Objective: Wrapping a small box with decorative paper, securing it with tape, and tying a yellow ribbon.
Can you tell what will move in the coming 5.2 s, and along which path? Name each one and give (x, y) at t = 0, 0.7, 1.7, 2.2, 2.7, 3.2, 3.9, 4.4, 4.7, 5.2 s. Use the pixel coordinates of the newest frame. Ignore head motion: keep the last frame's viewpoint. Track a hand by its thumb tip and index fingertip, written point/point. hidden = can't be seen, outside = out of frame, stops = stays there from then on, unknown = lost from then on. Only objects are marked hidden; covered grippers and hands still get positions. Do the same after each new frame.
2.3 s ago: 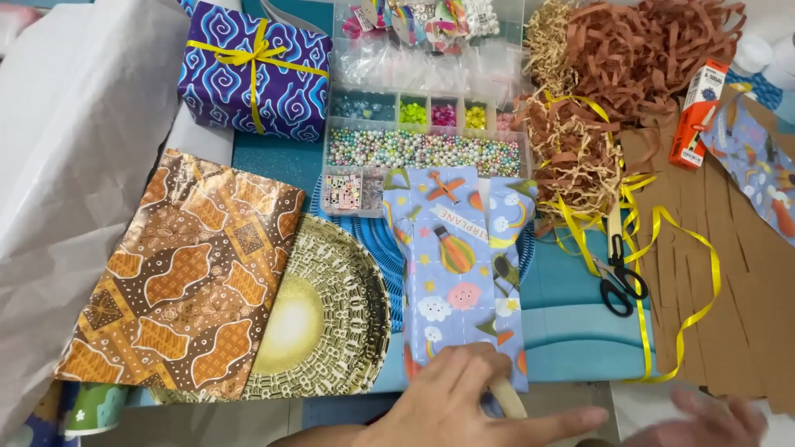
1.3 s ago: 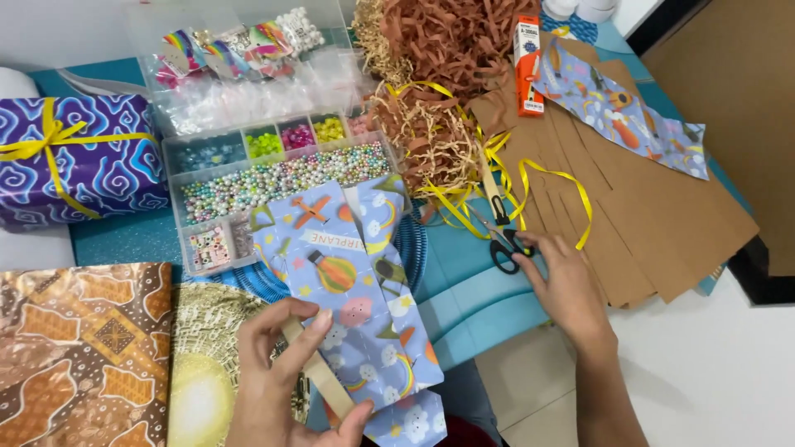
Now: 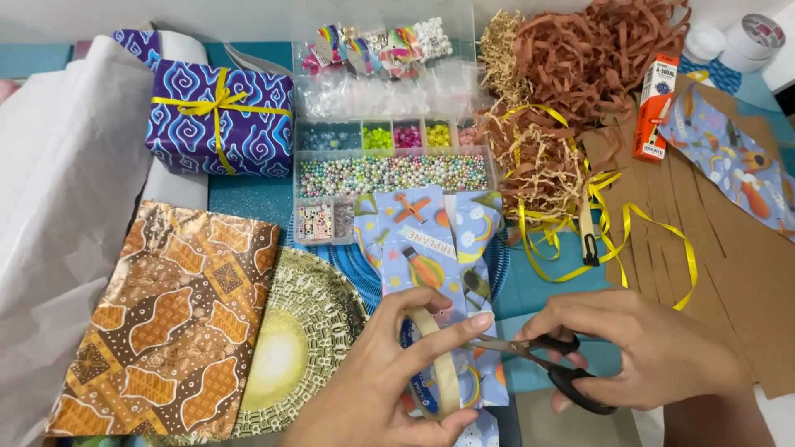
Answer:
black-handled scissors: (547, 360) (535, 370) (551, 397) (559, 401) (554, 295) (558, 301) stops
roll of clear tape: (429, 364) (433, 372) (432, 402) (433, 397) (439, 407) (534, 401) (625, 288) stops
left hand: (475, 411)/(481, 320) (476, 421)/(485, 332) outside/(495, 361) (477, 439)/(486, 352) outside/(362, 323) (467, 424)/(499, 368) outside (441, 407)/(430, 396) (451, 410)/(439, 398) (449, 414)/(442, 411)
right hand: (548, 393)/(530, 345) (549, 374)/(517, 359) (561, 415)/(525, 389) (575, 407)/(539, 390) (564, 312)/(559, 283) (544, 356)/(527, 337) (511, 439)/(520, 410) (464, 400)/(473, 375) (469, 412)/(473, 377) (467, 384)/(479, 383)

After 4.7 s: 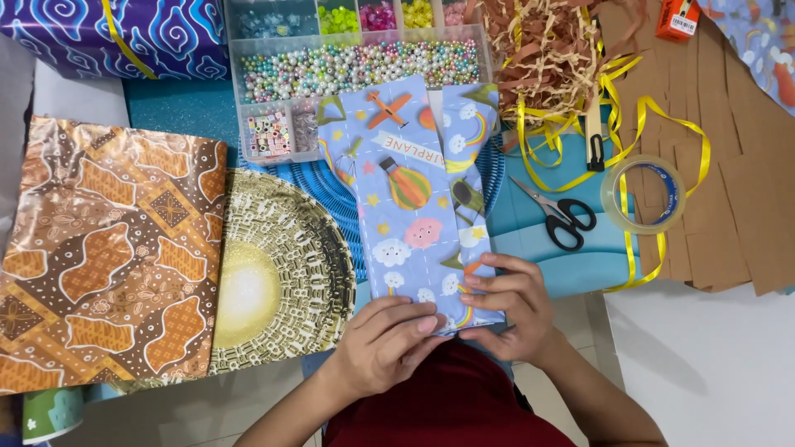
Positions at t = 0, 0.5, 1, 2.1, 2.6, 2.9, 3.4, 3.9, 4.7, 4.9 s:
right hand: (462, 335)/(466, 300) (460, 307)/(474, 305) (475, 359)/(469, 339) (449, 348)/(464, 340) (445, 354)/(469, 343) (438, 343)/(458, 326) (445, 325)/(450, 320) (453, 304)/(468, 285) (468, 344)/(465, 343) (475, 321)/(475, 324)

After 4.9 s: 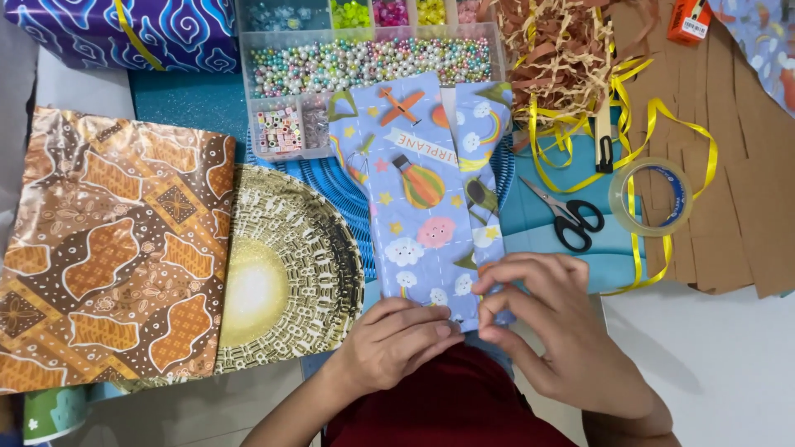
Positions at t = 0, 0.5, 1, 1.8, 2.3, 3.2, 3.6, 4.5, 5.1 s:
box in light blue airplane-print paper: (431, 216) (431, 216) (430, 216) (431, 215) (403, 217) (399, 270) (405, 266) stops
left hand: (457, 337)/(443, 329) (448, 341)/(462, 337) (456, 337)/(467, 334) (450, 344)/(441, 334) (353, 338)/(324, 266) (349, 387)/(321, 291) (435, 397)/(403, 245) (413, 290)/(431, 247) (470, 265)/(457, 216)
right hand: (489, 327)/(488, 330) (468, 313)/(475, 313) (464, 312)/(475, 308) (485, 272)/(506, 222) (498, 309)/(478, 266) (522, 273)/(537, 216) (504, 318)/(532, 265) (547, 277)/(559, 242) (510, 310)/(542, 245)

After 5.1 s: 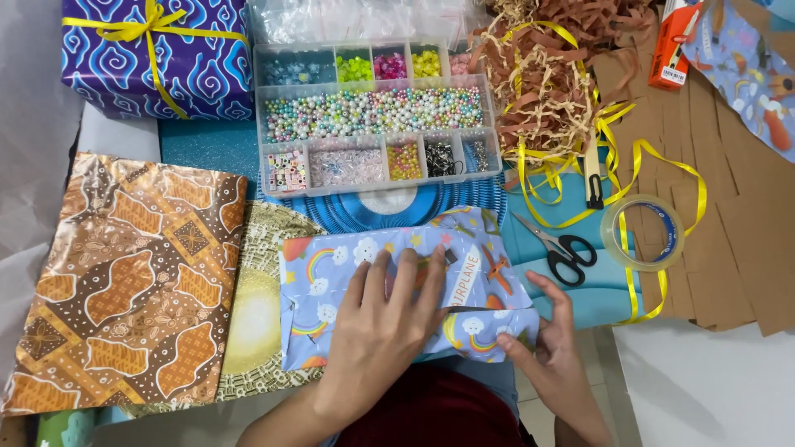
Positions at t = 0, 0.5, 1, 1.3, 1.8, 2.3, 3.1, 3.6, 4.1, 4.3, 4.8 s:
box in light blue airplane-print paper: (400, 298) (392, 293) (396, 287) (395, 283) (395, 288) (395, 293) (378, 318) stops
left hand: (454, 294)/(441, 247) (443, 301)/(459, 262) (438, 361)/(438, 256) (431, 392)/(376, 252) (456, 374)/(450, 257) (471, 351)/(455, 278) (450, 363)/(443, 281) (447, 369)/(452, 283) (448, 364)/(477, 291) (450, 359)/(470, 293) (449, 362)/(458, 292)
right hand: (500, 339)/(531, 275) (494, 282)/(511, 245) (498, 279)/(519, 241) (560, 252)/(549, 224) (507, 250)/(530, 236) (482, 250)/(501, 236) (496, 368)/(531, 301) (509, 324)/(538, 284) (498, 317)/(524, 281) (491, 299)/(517, 270) (486, 331)/(516, 262)

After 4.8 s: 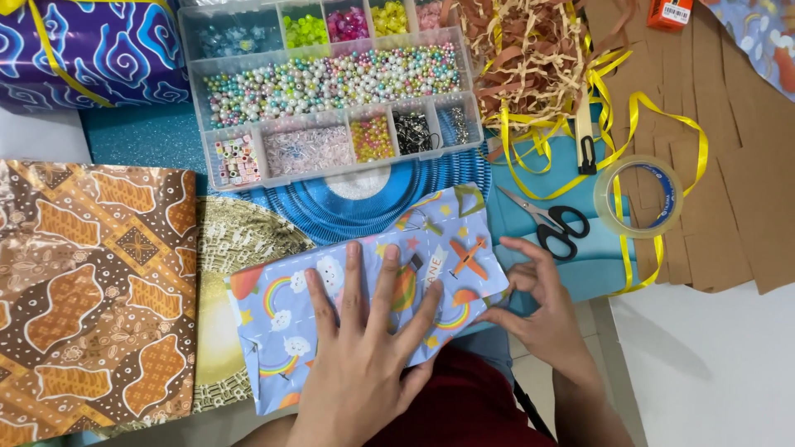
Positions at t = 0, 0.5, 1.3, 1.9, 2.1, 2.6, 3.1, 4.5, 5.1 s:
box in light blue airplane-print paper: (360, 312) (359, 312) (358, 313) (361, 314) (356, 313) (354, 315) (350, 315) (347, 319) (346, 321)
left hand: (435, 357)/(440, 286) (434, 354)/(433, 287) (439, 360)/(427, 294) (449, 357)/(427, 299) (442, 347)/(423, 320) (433, 338)/(418, 338) (437, 348)/(414, 349) (437, 360)/(415, 350) (432, 357)/(429, 328)
right hand: (474, 317)/(504, 242) (483, 299)/(503, 250) (507, 303)/(531, 283) (455, 329)/(435, 306) (447, 322)/(429, 308) (448, 299)/(453, 294) (472, 291)/(464, 296) (438, 268)/(440, 278) (422, 263)/(432, 268)

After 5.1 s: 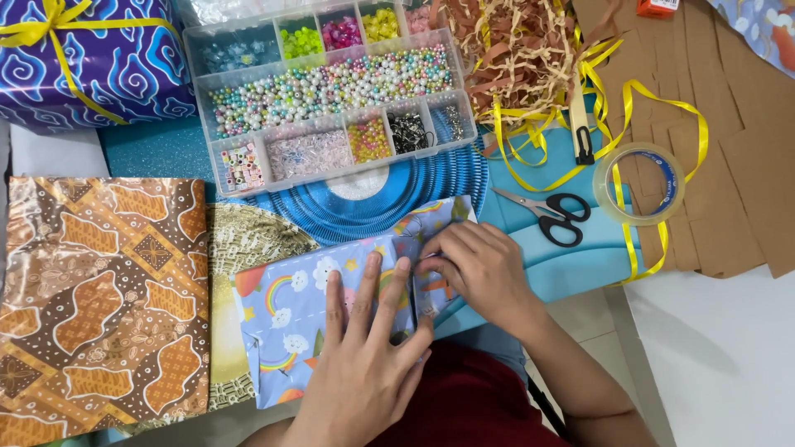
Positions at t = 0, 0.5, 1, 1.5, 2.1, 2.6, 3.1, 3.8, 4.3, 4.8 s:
left hand: (433, 345)/(428, 317) (429, 331)/(411, 329) (427, 334)/(415, 317) (433, 336)/(415, 305) (437, 306)/(395, 265) (423, 315)/(405, 266) (424, 314)/(413, 266) (424, 313)/(407, 257) (431, 310)/(406, 257) (438, 336)/(408, 310)
right hand: (420, 255)/(430, 260) (429, 257)/(465, 225) (424, 348)/(419, 306) (448, 286)/(441, 269) (419, 265)/(426, 248) (418, 245)/(416, 208) (444, 230)/(433, 202) (457, 213)/(457, 211) (405, 244)/(403, 217) (418, 244)/(416, 234)

